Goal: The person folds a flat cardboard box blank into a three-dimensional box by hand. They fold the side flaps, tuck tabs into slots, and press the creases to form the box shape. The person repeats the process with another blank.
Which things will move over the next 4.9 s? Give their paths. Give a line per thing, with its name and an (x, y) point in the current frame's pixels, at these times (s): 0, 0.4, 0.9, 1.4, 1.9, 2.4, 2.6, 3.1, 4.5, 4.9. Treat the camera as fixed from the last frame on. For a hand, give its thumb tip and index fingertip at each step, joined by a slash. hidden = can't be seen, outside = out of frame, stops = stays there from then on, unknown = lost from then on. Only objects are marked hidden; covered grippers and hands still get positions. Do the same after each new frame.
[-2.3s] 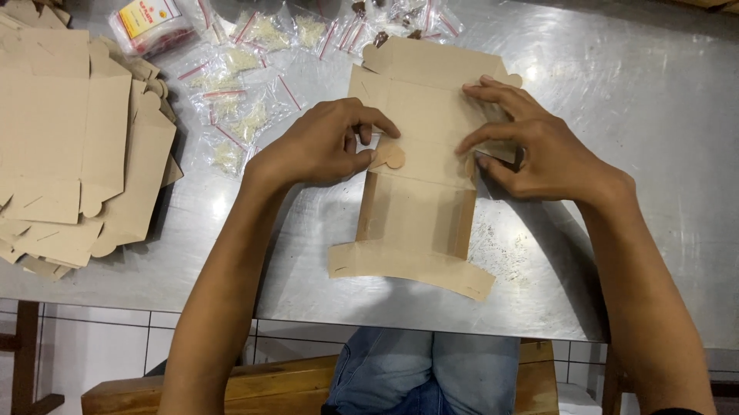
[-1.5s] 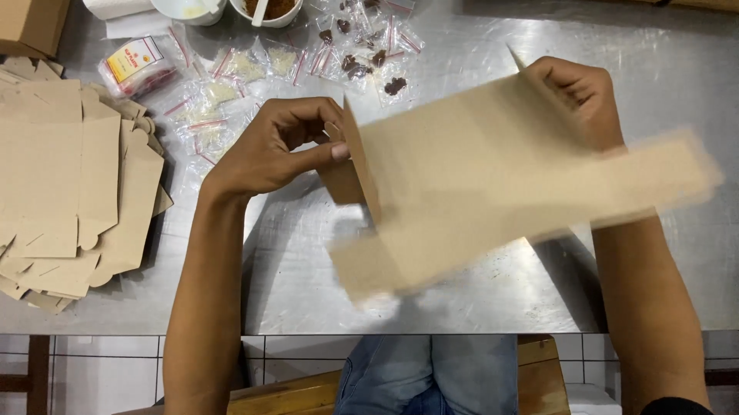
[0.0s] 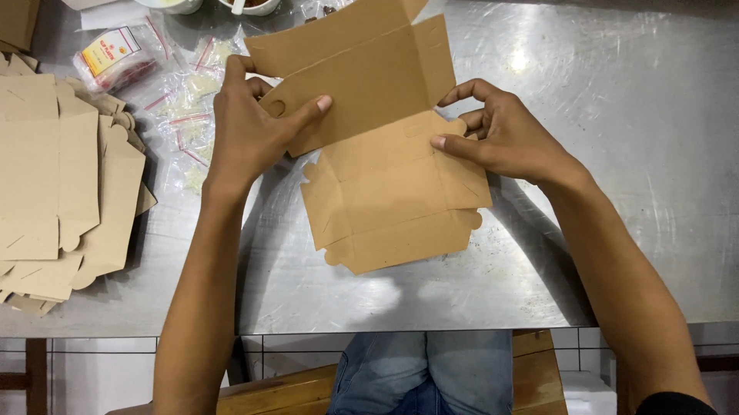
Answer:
flat brown cardboard box blank: (372, 136) (379, 151) stops
left hand: (327, 100)/(270, 75) (345, 136)/(325, 57) (363, 159)/(419, 132) (380, 156)/(408, 145) (372, 161)/(408, 145) (369, 161)/(408, 145) (373, 159)/(408, 145) (374, 161)/(408, 145) (295, 189)/(299, 171) (291, 178)/(299, 173)
right hand: (435, 142)/(442, 110) (442, 140)/(444, 137) (437, 140)/(418, 118) (425, 163)/(425, 81) (426, 133)/(430, 80) (426, 127)/(433, 81) (427, 136)/(431, 81) (427, 160)/(429, 82) (428, 127)/(421, 102) (389, 171)/(366, 162)

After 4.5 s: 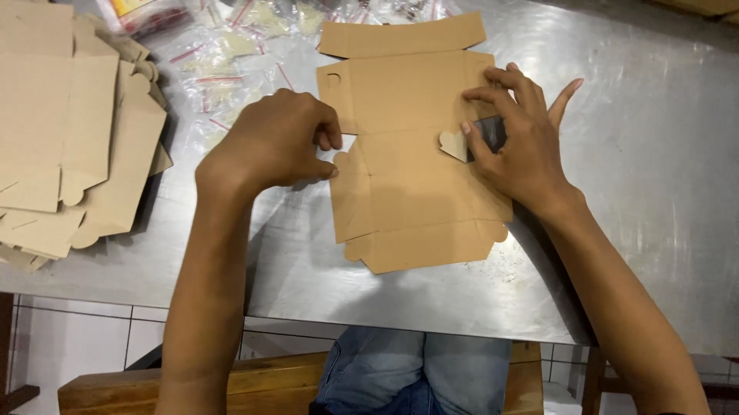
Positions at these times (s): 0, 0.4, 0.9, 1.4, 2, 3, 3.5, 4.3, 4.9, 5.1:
left hand: (324, 173)/(330, 154) (320, 160)/(329, 156) (370, 136)/(358, 124) (362, 143)/(371, 126) (346, 140)/(354, 112) (374, 175)/(359, 113) (362, 156)/(356, 111) (355, 133)/(353, 105) stops
right hand: (469, 127)/(467, 100) (426, 167)/(404, 154) (423, 166)/(398, 158) (427, 169)/(383, 158) stops

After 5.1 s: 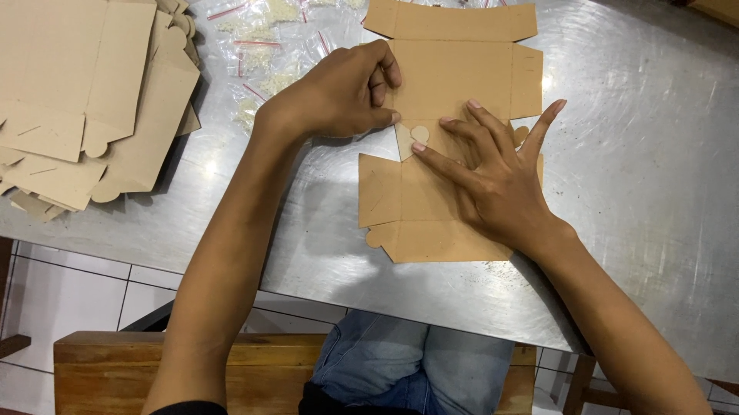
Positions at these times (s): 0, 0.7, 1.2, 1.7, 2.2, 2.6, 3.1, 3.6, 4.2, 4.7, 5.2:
flat brown cardboard box blank: (451, 133) (450, 132) (451, 133) (451, 132) (452, 134) (452, 136) (456, 138) (488, 129) (498, 81) (451, 139) (450, 143)
left hand: (392, 121)/(392, 88) (397, 149)/(392, 93) (399, 155)/(395, 94) (387, 127)/(392, 93) (388, 130)/(393, 96) (393, 147)/(394, 101) (383, 145)/(402, 129) (425, 90)/(423, 76) (432, 32)/(419, 3) (401, 121)/(389, 110) (467, 156)/(467, 98)
right hand: (455, 163)/(415, 149) (450, 162)/(414, 149) (454, 162)/(414, 149) (457, 163)/(415, 149) (470, 152)/(448, 126) (649, 108)/(622, 62) (552, 138)/(523, 117) (582, 106)/(576, 103) (592, 93)/(585, 113) (532, 130)/(521, 159) (543, 111)/(535, 127)

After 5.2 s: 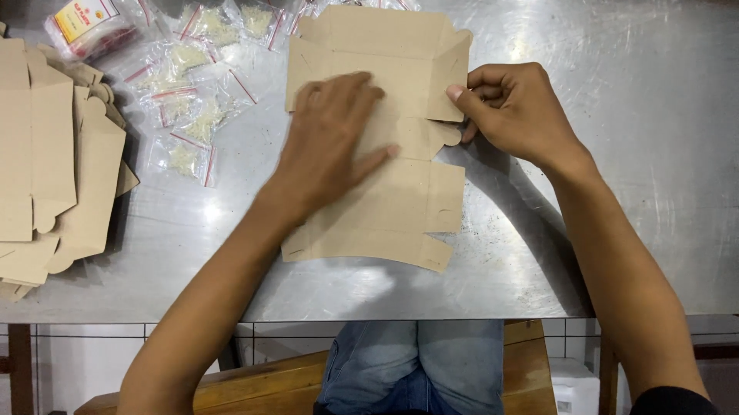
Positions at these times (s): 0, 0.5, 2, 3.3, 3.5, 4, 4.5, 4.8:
left hand: (396, 149)/(380, 95) (411, 167)/(409, 92) (406, 127)/(409, 99) (400, 125)/(407, 82) stops
right hand: (450, 91)/(449, 107) (444, 93)/(429, 93) (423, 83)/(422, 50) (422, 96)/(425, 28) (424, 81)/(426, 29) (425, 88)/(425, 25) (419, 121)/(422, 21) (418, 131)/(422, 22)

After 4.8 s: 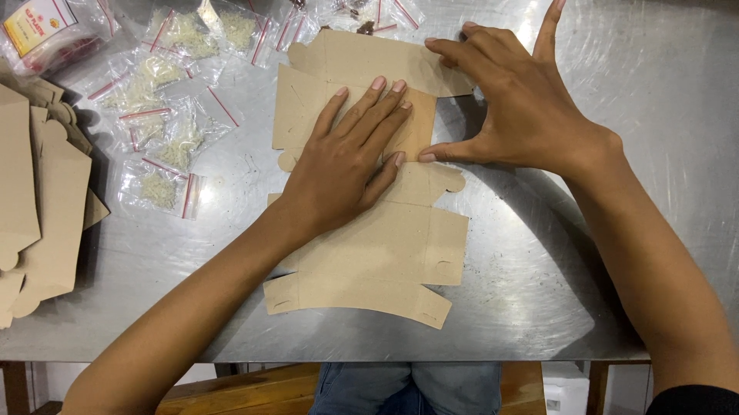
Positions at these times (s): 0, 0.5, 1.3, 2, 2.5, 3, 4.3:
left hand: (402, 152)/(410, 107) (402, 153)/(412, 105) (403, 153)/(410, 105) (402, 152)/(412, 106) (400, 152)/(412, 106) (403, 152)/(412, 106) (303, 97)/(281, 56)
right hand: (422, 164)/(430, 40) (423, 129)/(432, 42) (430, 100)/(434, 42) (420, 160)/(428, 41) (421, 155)/(428, 43) (429, 117)/(432, 41) (421, 151)/(428, 49)

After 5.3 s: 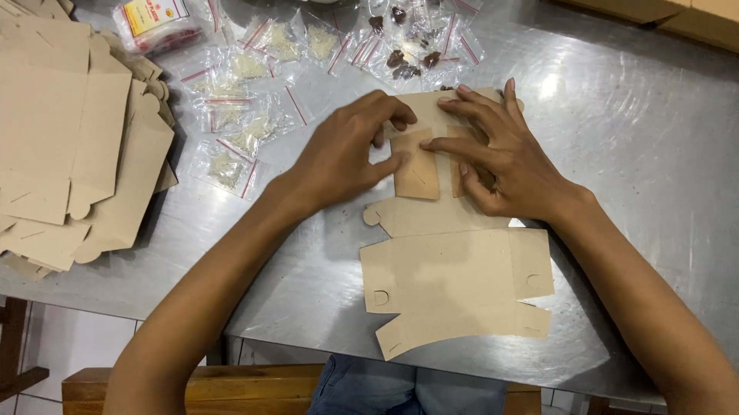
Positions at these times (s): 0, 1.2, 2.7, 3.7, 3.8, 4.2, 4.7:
left hand: (406, 157)/(409, 127) (403, 177)/(402, 116) (399, 166)/(405, 116) (401, 187)/(406, 110) (402, 192)/(408, 109) (401, 182)/(409, 109) (393, 145)/(406, 109)

